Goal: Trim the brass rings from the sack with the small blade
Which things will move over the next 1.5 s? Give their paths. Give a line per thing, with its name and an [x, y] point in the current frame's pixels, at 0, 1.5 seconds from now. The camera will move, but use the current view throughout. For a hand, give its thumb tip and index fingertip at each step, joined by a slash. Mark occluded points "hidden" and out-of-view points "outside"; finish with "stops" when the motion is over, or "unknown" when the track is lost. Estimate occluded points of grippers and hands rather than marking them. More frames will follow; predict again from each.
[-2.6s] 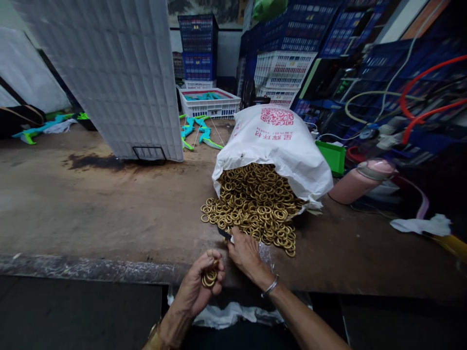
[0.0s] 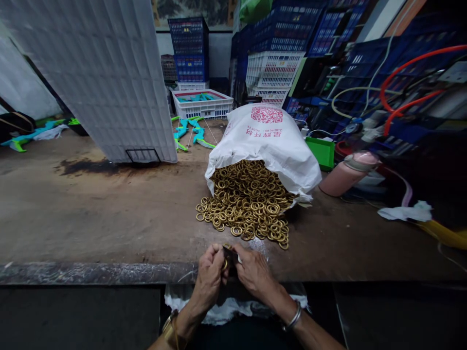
small dark blade: [232, 254] [238, 243]
bunch of brass rings: [225, 264] [216, 275]
right hand: [242, 263]/[232, 256] [227, 245]/[226, 257]

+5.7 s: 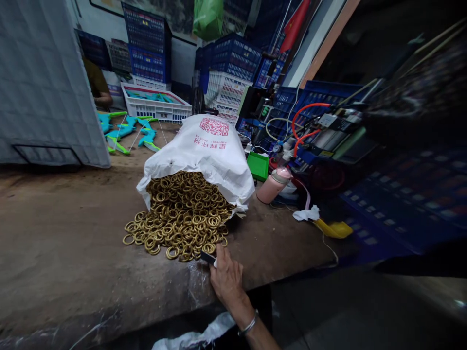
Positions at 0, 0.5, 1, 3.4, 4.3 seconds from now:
small dark blade: [209, 259] [209, 258] [207, 258] hidden [196, 253]

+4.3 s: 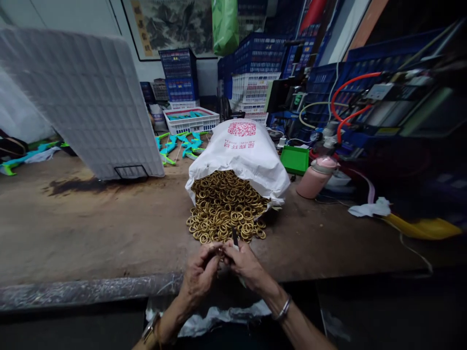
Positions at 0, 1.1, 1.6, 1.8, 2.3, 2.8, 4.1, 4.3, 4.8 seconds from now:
small dark blade: [235, 238] [226, 252] [220, 263] [219, 262] [245, 241] [224, 253] [233, 247] [233, 249] [224, 260]
brass ring: [221, 253] [213, 261] [209, 255] [206, 254] [206, 255] [197, 271] hidden hidden hidden
left hand: [220, 255]/[223, 245] [213, 260]/[215, 268] [209, 254]/[210, 263] [210, 255]/[210, 265] [205, 258]/[207, 269] [197, 255]/[201, 262] [220, 254]/[219, 261] [219, 254]/[220, 265] [216, 252]/[215, 263]
right hand: [222, 246]/[225, 254] [213, 249]/[218, 263] [228, 269]/[214, 261] [231, 271]/[216, 262] [245, 248]/[239, 245] [233, 260]/[227, 252] [221, 249]/[223, 255] [220, 249]/[222, 256] [234, 270]/[221, 261]

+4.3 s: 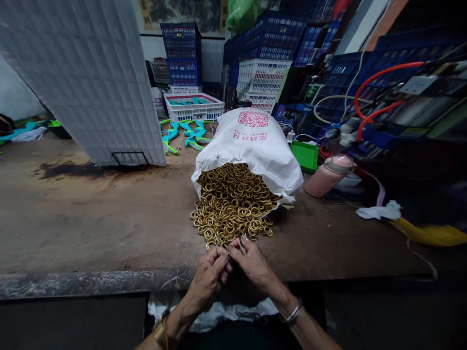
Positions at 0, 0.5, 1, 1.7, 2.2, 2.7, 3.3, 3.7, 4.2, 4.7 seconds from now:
small dark blade: [242, 247] [230, 257] [230, 257] [243, 243] [241, 253] [239, 248] [235, 255] [234, 252] [225, 249] [253, 237]
bunch of brass rings: hidden hidden hidden [215, 275] hidden hidden hidden hidden [206, 279] [211, 272]
brass ring: hidden hidden hidden hidden [226, 252] [225, 253] [225, 254] [222, 265] [211, 267] hidden
left hand: [229, 253]/[229, 264] [226, 251]/[224, 261] [225, 259]/[225, 270] [219, 255]/[221, 265] [228, 252]/[226, 263] [227, 257]/[228, 265] [223, 255]/[222, 264] [226, 264]/[223, 275] [211, 257]/[215, 258] [221, 253]/[220, 254]
right hand: [229, 246]/[230, 253] [241, 268]/[228, 258] [246, 257]/[236, 251] [249, 247]/[245, 243] [231, 251]/[231, 255] [225, 248]/[229, 257] [233, 256]/[229, 260] [246, 261]/[236, 253] [238, 257]/[228, 247] [242, 238]/[243, 244]

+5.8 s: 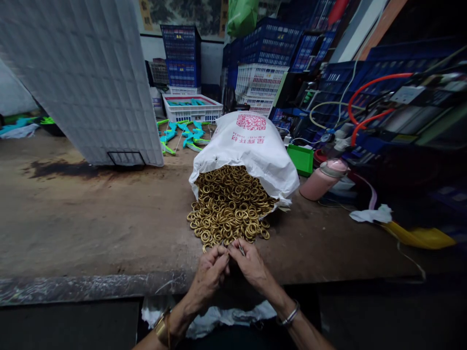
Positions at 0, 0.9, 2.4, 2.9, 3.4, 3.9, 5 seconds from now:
small dark blade: [242, 249] [230, 250] [233, 248] [228, 255] [230, 250] [226, 238] [239, 236]
bunch of brass rings: hidden hidden hidden hidden [208, 287] [200, 280] hidden
left hand: [230, 253]/[228, 262] [225, 257]/[221, 268] [220, 259]/[221, 267] [218, 258]/[215, 265] [216, 265]/[216, 272] [204, 256]/[208, 265] [221, 246]/[220, 253]
right hand: [230, 246]/[233, 256] [243, 260]/[235, 252] [221, 250]/[225, 263] [227, 260]/[224, 264] [241, 257]/[232, 248] [239, 243]/[230, 236] [225, 242]/[229, 250]

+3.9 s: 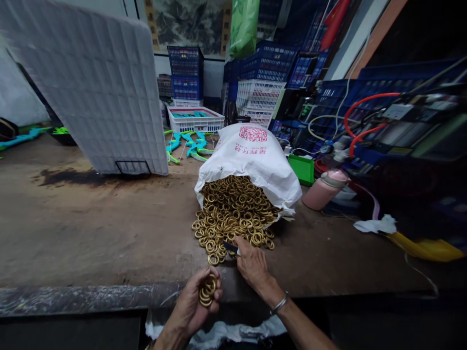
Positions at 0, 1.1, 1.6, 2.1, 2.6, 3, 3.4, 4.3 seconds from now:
small dark blade: [231, 248] [245, 246] [239, 249] [230, 266] [237, 258] [226, 262] [234, 262] [235, 265]
bunch of brass rings: [207, 291] hidden hidden hidden [205, 302] [200, 286] [207, 285] hidden
brass ring: hidden [229, 259] [228, 260] [223, 261] [218, 271] hidden hidden hidden
left hand: [211, 266]/[214, 275] [227, 256]/[226, 264] [228, 258]/[229, 269] [229, 262]/[226, 270] [216, 272]/[214, 280] [204, 266]/[209, 269] [213, 266]/[212, 272] [221, 264]/[222, 277]
right hand: [245, 253]/[235, 246] [231, 251]/[236, 260] [229, 253]/[232, 263] [240, 275]/[231, 267] [247, 267]/[239, 261] [233, 267]/[230, 260] [233, 266]/[230, 264] [226, 261]/[229, 269]

